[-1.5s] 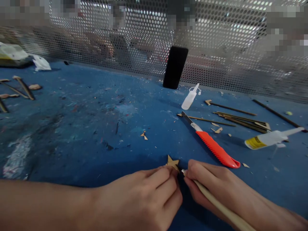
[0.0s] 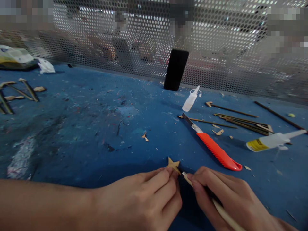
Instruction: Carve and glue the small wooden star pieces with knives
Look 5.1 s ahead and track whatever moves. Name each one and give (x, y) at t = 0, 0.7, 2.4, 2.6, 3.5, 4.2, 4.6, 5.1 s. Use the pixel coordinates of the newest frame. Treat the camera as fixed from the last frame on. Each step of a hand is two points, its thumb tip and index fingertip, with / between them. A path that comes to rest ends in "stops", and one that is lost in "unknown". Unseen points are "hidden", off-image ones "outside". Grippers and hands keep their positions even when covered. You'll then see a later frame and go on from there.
wooden-handled carving knife: (214, 203) (222, 197) hidden (229, 193) hidden (221, 194) (221, 195) (219, 209)
left hand: (173, 201)/(179, 186) (175, 199)/(179, 188) (175, 201)/(179, 187) (174, 200)/(179, 187) (173, 198)/(180, 186) (175, 195)/(177, 189) (176, 193)/(178, 190) (175, 195)/(176, 193)
right hand: (194, 181)/(198, 198) (191, 175)/(200, 192) unknown

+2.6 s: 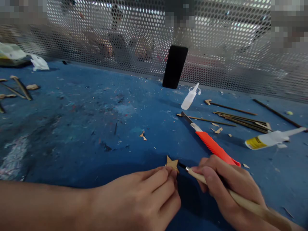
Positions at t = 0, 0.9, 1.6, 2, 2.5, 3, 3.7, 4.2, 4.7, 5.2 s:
wooden-handled carving knife: (229, 193) hidden (221, 195) (221, 196) (219, 209) (223, 204) (222, 193) (220, 195) (221, 200) (217, 212)
left hand: (173, 201)/(178, 187) (172, 199)/(178, 186) (174, 196)/(176, 189) (174, 194)/(176, 190) (173, 196)/(174, 193) (174, 202)/(177, 189) (176, 198)/(177, 188) (176, 197)/(176, 190) (173, 194)/(172, 196) (174, 196)/(172, 198)

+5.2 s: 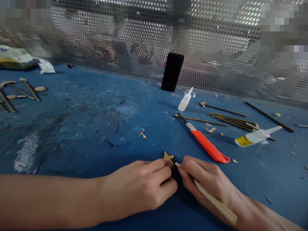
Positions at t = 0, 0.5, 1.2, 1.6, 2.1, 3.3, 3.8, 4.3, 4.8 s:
small wooden star: (168, 159) (169, 158) (168, 159) (175, 174) (174, 178) (169, 165) (169, 166) (169, 168) (170, 170)
wooden-handled carving knife: (204, 192) (205, 186) (205, 179) (218, 190) (226, 176) (180, 146) (177, 151) (171, 160) (184, 168)
left hand: (169, 180)/(167, 184) (170, 179)/(169, 182) (168, 180)/(170, 180) (168, 190)/(172, 182) (163, 168)/(167, 163) (161, 175)/(167, 171) (163, 174)/(168, 171) (162, 173)/(169, 171) (162, 178)/(168, 174)
right hand: (181, 169)/(190, 185) (182, 167)/(188, 181) (181, 162)/(190, 173) (194, 168)/(205, 184) (205, 165)/(199, 168) (177, 124)/(199, 150) (172, 133)/(196, 155) (157, 151)/(190, 169) (168, 153)/(199, 178)

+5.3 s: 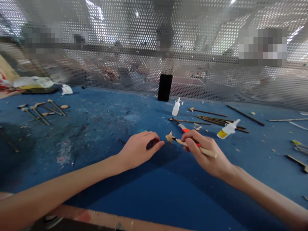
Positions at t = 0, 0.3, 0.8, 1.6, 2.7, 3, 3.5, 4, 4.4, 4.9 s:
small wooden star: (170, 137) (170, 139) (169, 142) (169, 145) (169, 155) (172, 154) (169, 152) (168, 150) stops
wooden-handled carving knife: (194, 147) (194, 151) (195, 152) (192, 159) (194, 151) (197, 151) (198, 152) (193, 154) (192, 156) (191, 159)
left hand: (164, 144)/(159, 145) (171, 143)/(162, 150) (169, 143)/(164, 151) (168, 147)/(161, 154) (163, 153)/(167, 154) (166, 153)/(170, 153) (166, 154)/(165, 153) (167, 160)/(170, 159) stops
right hand: (186, 139)/(183, 143) (187, 145)/(182, 146) (186, 149)/(183, 145) (185, 151)/(181, 155) (185, 145)/(181, 146) (186, 144)/(184, 146) (184, 147)/(185, 150) (181, 150)/(185, 158) (178, 151)/(184, 160) (179, 154)/(185, 161)

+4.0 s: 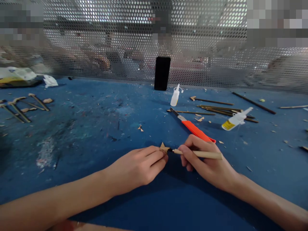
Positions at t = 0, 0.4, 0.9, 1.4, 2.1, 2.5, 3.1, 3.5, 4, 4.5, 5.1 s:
wooden-handled carving knife: (195, 153) (193, 156) (193, 159) (190, 167) (184, 168) (193, 156) (190, 156) (192, 153) (191, 156) (190, 163) (195, 157)
left hand: (162, 162)/(167, 159) (161, 161)/(166, 158) (161, 161)/(166, 159) (159, 162)/(165, 161) (158, 161)/(164, 159) (158, 160)/(164, 159) (157, 160)/(163, 159) (155, 159)/(162, 158) (155, 160)/(163, 159) stops
right hand: (179, 148)/(185, 158) (177, 150)/(184, 160) (177, 153)/(185, 162) (174, 158)/(184, 165) (171, 157)/(177, 165) (177, 145)/(185, 157) (174, 149)/(181, 157) (176, 147)/(182, 156) (174, 151)/(180, 157) (173, 155)/(179, 162) (176, 148)/(182, 155)

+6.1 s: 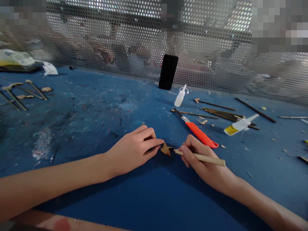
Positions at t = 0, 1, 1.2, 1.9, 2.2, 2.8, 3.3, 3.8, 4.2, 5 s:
wooden-handled carving knife: (198, 157) (195, 161) (196, 162) (197, 162) (196, 166) (203, 156) (199, 158) (194, 171) (198, 166) (197, 165)
left hand: (159, 145)/(164, 143) (157, 150)/(163, 149) (158, 148)/(165, 147) (159, 155)/(170, 153) (158, 152)/(170, 153) (157, 153)/(170, 152) stops
right hand: (180, 147)/(186, 157) (177, 151)/(184, 160) (178, 151)/(185, 159) (178, 151)/(185, 159) (178, 155)/(186, 162) (182, 144)/(189, 156) (179, 147)/(187, 158) (177, 158)/(187, 165) (179, 153)/(186, 161) (177, 154)/(186, 162)

